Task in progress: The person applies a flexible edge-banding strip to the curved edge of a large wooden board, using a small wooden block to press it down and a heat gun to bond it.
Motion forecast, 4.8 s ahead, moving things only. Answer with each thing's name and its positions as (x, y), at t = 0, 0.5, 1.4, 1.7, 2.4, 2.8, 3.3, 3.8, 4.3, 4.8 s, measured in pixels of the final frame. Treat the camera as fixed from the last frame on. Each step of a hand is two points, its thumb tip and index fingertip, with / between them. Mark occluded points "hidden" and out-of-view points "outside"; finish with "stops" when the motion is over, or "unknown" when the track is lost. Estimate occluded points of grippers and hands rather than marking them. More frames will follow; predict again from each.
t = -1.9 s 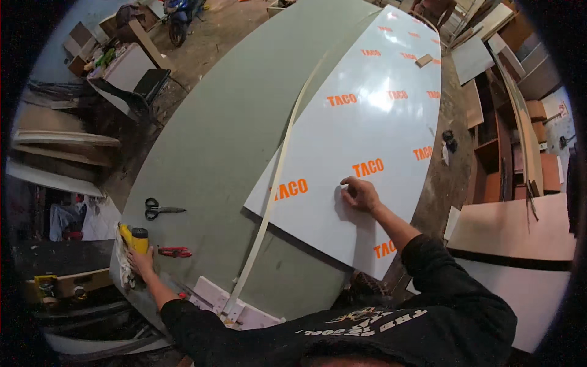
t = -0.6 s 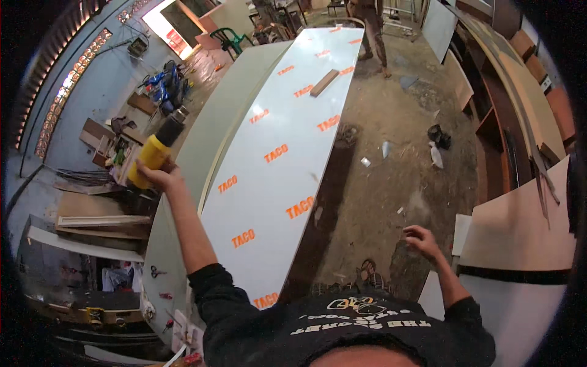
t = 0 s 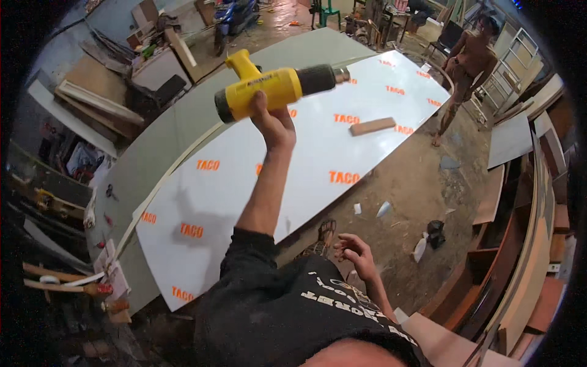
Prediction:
yellow heat gun: (264, 92) (385, 85) (429, 93) (423, 94) (414, 109) stops
large white TACO board: (293, 156) (293, 156) (293, 156) (293, 156) (293, 156) (318, 155) (346, 111) (363, 110) (363, 115) (356, 125)
left hand: (259, 94)/(257, 80) (388, 91)/(372, 82) (426, 110)/(417, 99) (392, 81)/(394, 82) (395, 106)/(388, 111) (369, 175)/(364, 191) (343, 188)/(338, 193) (343, 200)/(338, 203) (348, 201)/(341, 205) (345, 205)/(337, 205)
right hand: (347, 249)/(343, 233) (408, 112)/(395, 104) (439, 89)/(426, 88) (428, 92)/(417, 96) (425, 91)/(421, 95) (418, 77)/(419, 73) (413, 71)/(415, 75) (417, 70)/(419, 76) (417, 70)/(418, 75) (418, 72)/(422, 80)

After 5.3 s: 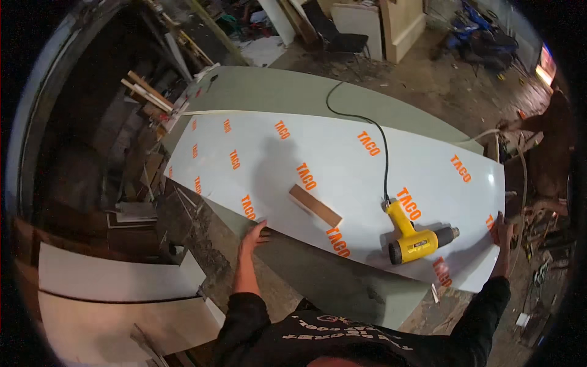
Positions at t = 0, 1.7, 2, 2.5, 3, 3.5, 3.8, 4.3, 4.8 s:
large white TACO board: (326, 179) (247, 150) (245, 155) (245, 149) (232, 127) (236, 131) (239, 132) (235, 122) (231, 113)
long cream edge-banding strip: (248, 112) (248, 112) (248, 112) (250, 100) (242, 87) (247, 83) (242, 81) (235, 61) (215, 57)
left hand: (265, 220)/(265, 225) (172, 189)/(179, 189) (176, 176)/(182, 178) (184, 187)/(186, 187) (182, 158)/(187, 159) (182, 167)/(187, 171) (182, 172)/(187, 175) (181, 163)/(186, 167) (183, 159)/(187, 163)
right hand: (499, 213)/(495, 227) (250, 193)/(256, 190) (231, 127)/(236, 119) (244, 100)/(247, 98) (242, 89)/(243, 86) (252, 85)/(252, 83) (251, 83)/(252, 81) (245, 63)/(245, 59) (221, 60)/(223, 58)

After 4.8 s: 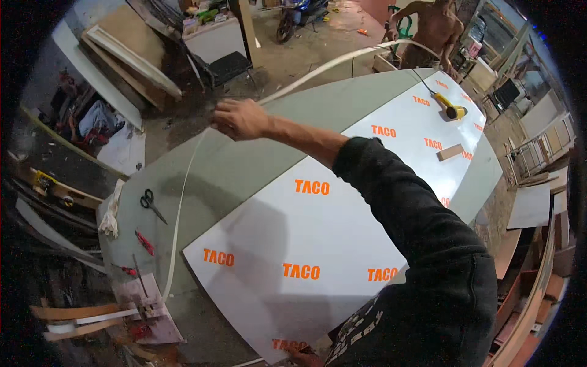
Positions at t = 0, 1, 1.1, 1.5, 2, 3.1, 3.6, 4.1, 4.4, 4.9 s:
large white TACO board: (353, 193) (383, 177) (381, 180) (375, 188) (377, 171) stops
long cream edge-banding strip: (257, 104) (296, 167) (309, 166) (397, 199) (305, 158) stops
plastic bottle of amber glue: (142, 351) (142, 351) (142, 351) (142, 351) (142, 351) (142, 351) (173, 363) outside (432, 288) (498, 184)
left hand: (287, 342)/(290, 337) (260, 325)/(260, 318) (258, 326)/(257, 317) (254, 326)/(253, 315) (255, 333)/(253, 333) outside outside outside/(310, 365) (444, 294)/(431, 285) (419, 155)/(406, 145)
right hand: (217, 128)/(215, 121) (331, 232)/(325, 221) (345, 238)/(336, 229) (404, 270)/(408, 249) (432, 267)/(432, 257) (444, 260)/(441, 255) (447, 289)/(445, 281) (421, 325)/(416, 305) (450, 294)/(438, 276) (511, 189)/(507, 179)

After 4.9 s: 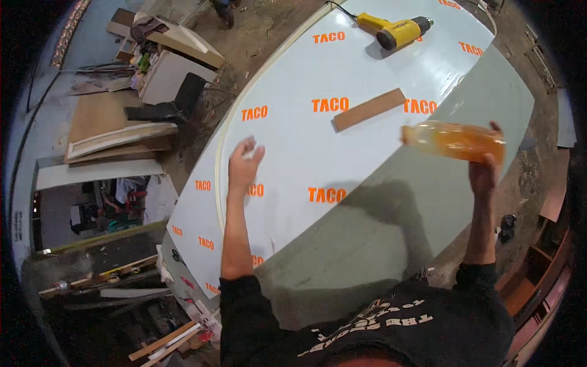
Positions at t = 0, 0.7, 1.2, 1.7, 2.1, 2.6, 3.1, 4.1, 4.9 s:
long cream edge-banding strip: (221, 147) (251, 82) (247, 77) (262, 108) (272, 113) (278, 118) (280, 116) (280, 109) (260, 94)
plastic bottle of amber glue: (456, 141) (418, 147) (418, 146) (420, 136) (350, 35) (301, 37) (296, 34) (326, 22) (324, 10)
left hand: (263, 149)/(253, 140) (256, 67)/(255, 67) (246, 68)/(245, 68) (260, 98)/(267, 100) (270, 102)/(277, 102) (275, 103)/(281, 105) (276, 104)/(282, 104) (275, 104)/(282, 105) (253, 97)/(261, 97)
right hand: (484, 155)/(486, 125) (439, 146)/(420, 134) (441, 146)/(422, 133) (446, 136)/(426, 122) (360, 45)/(358, 40) (297, 49)/(304, 41) (292, 48)/(299, 36) (329, 28)/(335, 23) (318, 8)/(328, 5)

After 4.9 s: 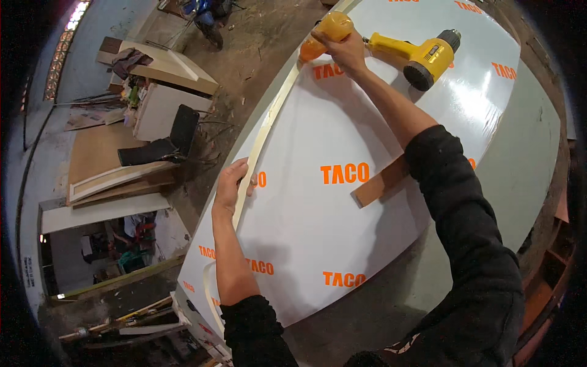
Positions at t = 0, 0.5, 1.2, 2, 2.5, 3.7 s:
yellow heat gun: (427, 60) (427, 60) (427, 60) (427, 60) (427, 60) outside
long cream edge-banding strip: (254, 156) (246, 161) (242, 165) stops
plastic bottle of amber glue: (327, 34) (328, 26) (412, 306) (337, 346) (345, 354) (345, 354)
left hand: (246, 165)/(256, 161) (237, 166)/(247, 162) (347, 305)/(330, 269) (340, 321)/(326, 316) (380, 311)/(359, 324) outside
right hand: (316, 28)/(329, 22) (311, 25)/(328, 19) (425, 252)/(394, 254) (494, 302)/(493, 304) (527, 268)/(525, 268) unknown

